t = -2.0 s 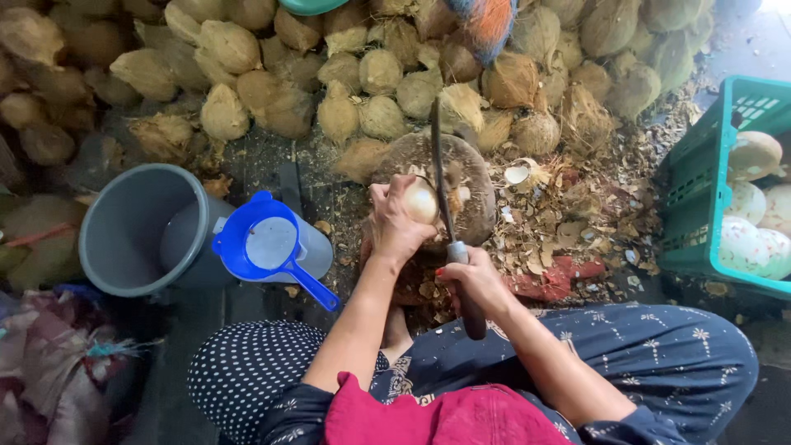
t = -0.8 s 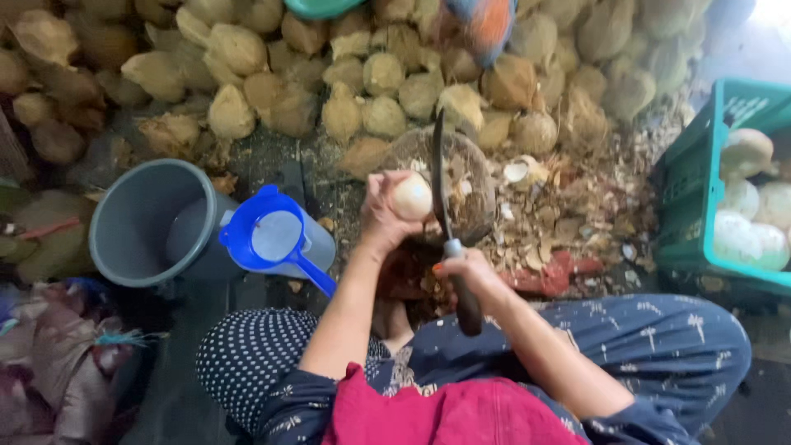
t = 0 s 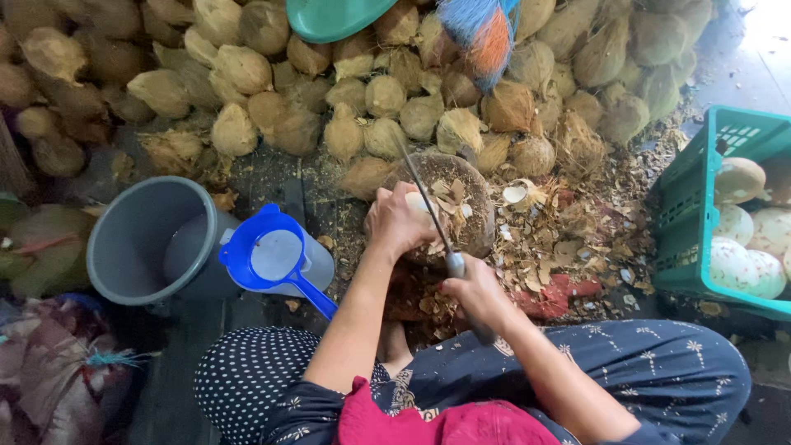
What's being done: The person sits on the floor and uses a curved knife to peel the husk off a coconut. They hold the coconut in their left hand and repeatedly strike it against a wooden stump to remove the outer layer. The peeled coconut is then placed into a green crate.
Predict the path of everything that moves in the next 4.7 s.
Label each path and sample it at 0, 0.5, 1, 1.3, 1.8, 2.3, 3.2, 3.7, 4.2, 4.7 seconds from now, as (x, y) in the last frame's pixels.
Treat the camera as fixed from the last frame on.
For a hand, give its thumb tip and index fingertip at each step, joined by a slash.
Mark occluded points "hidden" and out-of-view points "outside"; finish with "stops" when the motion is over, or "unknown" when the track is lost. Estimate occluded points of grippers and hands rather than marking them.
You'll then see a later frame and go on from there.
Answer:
curved knife with wooden handle: (449, 247) (459, 249) (463, 254) (470, 230) (453, 245) (452, 253) (433, 249) (445, 242) (454, 251) (498, 209)
right hand: (440, 287)/(445, 278) (446, 287)/(452, 284) (443, 285)/(452, 283) (450, 285)/(460, 278) (447, 298)/(451, 287) (448, 281)/(456, 283) (436, 290)/(450, 278) (438, 286)/(450, 275) (448, 284)/(453, 281) (472, 286)/(479, 278)

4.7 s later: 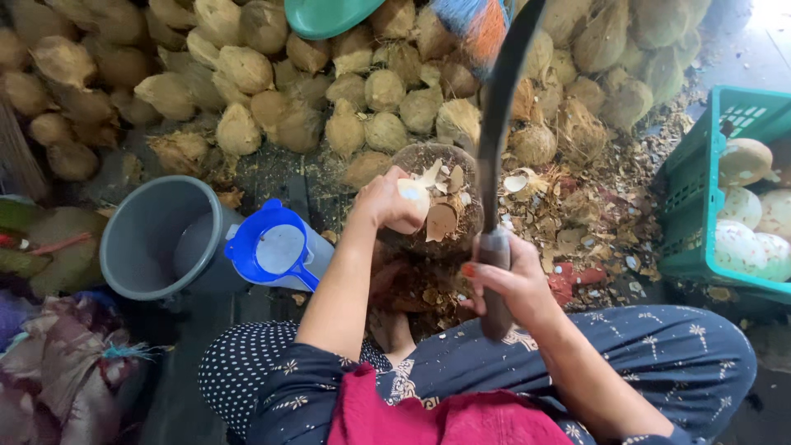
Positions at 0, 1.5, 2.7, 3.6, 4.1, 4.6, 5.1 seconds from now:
curved knife with wooden handle: (491, 192) (443, 236) (485, 195) (470, 206) (477, 192) (448, 237) (457, 234)
right hand: (467, 269)/(474, 261) (436, 273)/(441, 271) (464, 258)/(477, 251) (443, 260)/(458, 257) (442, 253)/(455, 255) (438, 284)/(448, 275) (450, 269)/(454, 265)

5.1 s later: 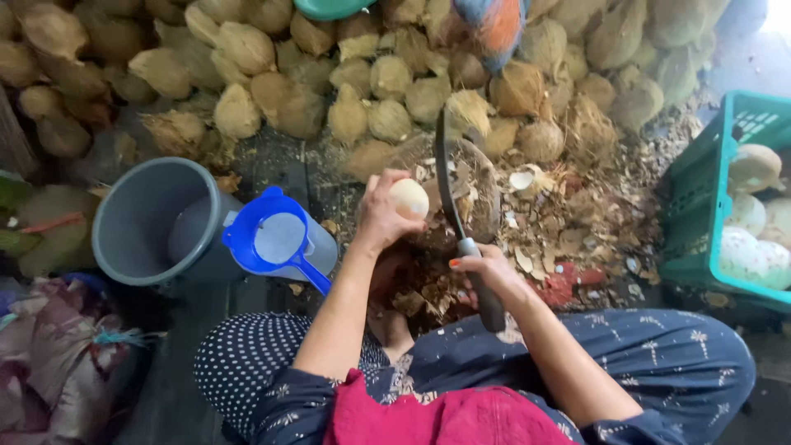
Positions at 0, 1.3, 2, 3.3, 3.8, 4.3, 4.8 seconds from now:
curved knife with wooden handle: (460, 232) (466, 220) (461, 239) (446, 161) (449, 184) (452, 208) (456, 233)
pale peeled coconut: (407, 201) (420, 201) (384, 182) (409, 157) (375, 150) (337, 142) (415, 199)
left hand: (421, 227)/(405, 176) (434, 228)/(404, 181) (339, 165)/(373, 153) (345, 151)/(369, 154) unknown
right hand: (452, 268)/(456, 265) (462, 263)/(474, 250) (451, 279)/(461, 271) (447, 235)/(447, 205) unknown

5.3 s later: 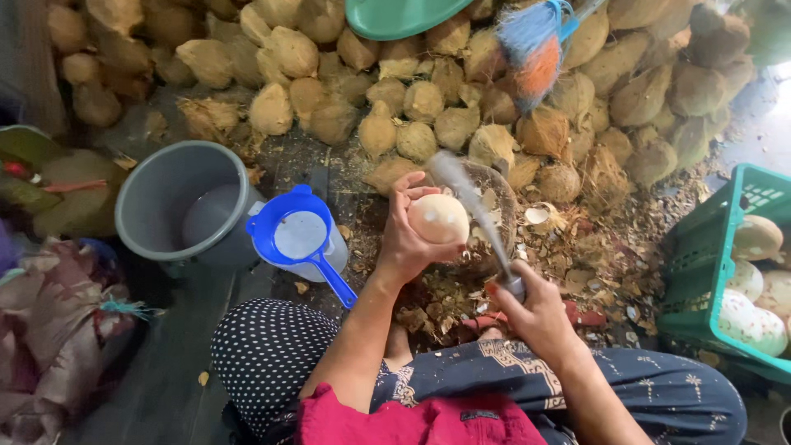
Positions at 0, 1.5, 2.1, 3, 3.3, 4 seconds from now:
curved knife with wooden handle: (497, 247) (476, 215) stops
pale peeled coconut: (438, 221) (575, 299) outside (759, 239) stops
coconut with light fibrous husk: (492, 148) (492, 148) (492, 148) (492, 148) (492, 148) (555, 143)
left hand: (464, 252)/(419, 173) (532, 287)/(538, 255) (492, 242)/(484, 213) (325, 196)/(304, 174) (352, 203)/(333, 176) (369, 207)/(355, 184)
right hand: (486, 292)/(493, 285) (645, 284)/(623, 274) outside (577, 258)/(578, 250) (516, 170)/(525, 152) (562, 146)/(557, 123)

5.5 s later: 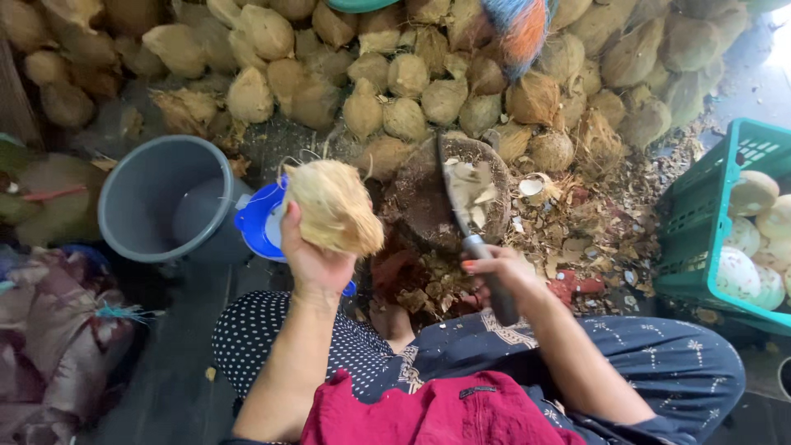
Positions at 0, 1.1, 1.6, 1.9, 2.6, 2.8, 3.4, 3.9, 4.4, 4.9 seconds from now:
curved knife with wooden handle: (467, 232) (568, 160) (585, 153) (498, 224) (658, 178) (497, 232) (528, 208) (537, 196) (487, 237) (492, 234)
coconut with light fibrous husk: (331, 208) (447, 188) (457, 184) (455, 186) (456, 187) (443, 184) (450, 194) (445, 204) (458, 194) (448, 182)
left hand: (289, 199)/(313, 179) (450, 226)/(446, 159) (463, 202)/(455, 152) (462, 197)/(461, 150) (463, 206)/(463, 156) (454, 204)/(462, 155) (465, 232)/(447, 165) (468, 225)/(445, 177) (474, 219)/(452, 158) (461, 214)/(450, 163)
right hand: (463, 268)/(461, 263) (531, 265)/(550, 226) (528, 245)/(553, 225) (492, 272)/(498, 260) (547, 243)/(564, 233) (490, 276)/(495, 273) (506, 256)/(514, 252) (511, 276)/(524, 269) (474, 276)/(478, 272) (478, 283)/(489, 282)

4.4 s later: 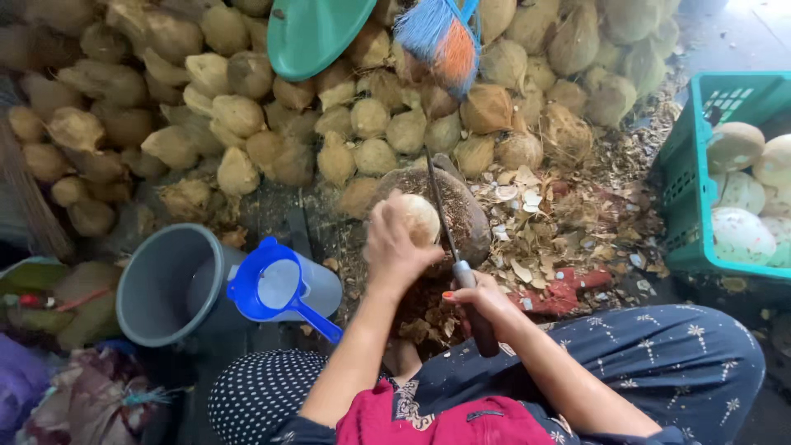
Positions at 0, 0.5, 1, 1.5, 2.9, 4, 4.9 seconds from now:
curved knife with wooden handle: (456, 256) (453, 254) (451, 251) (476, 220) (441, 255) (449, 231) (469, 233)
coconut with light fibrous husk: (412, 222) (405, 212) (405, 218) (404, 215) (397, 218) (397, 225) (392, 229)
left hand: (431, 244)/(396, 192) (421, 241)/(404, 193) (415, 241)/(402, 191) (425, 248)/(396, 187) (421, 249)/(382, 191) (411, 264)/(386, 207) (403, 223)/(372, 207)
right hand: (446, 298)/(452, 293) (444, 306)/(456, 303) (447, 294)/(457, 299) (451, 276)/(461, 259) (433, 297)/(441, 292) (441, 317)/(449, 304) (461, 286)/(467, 274)

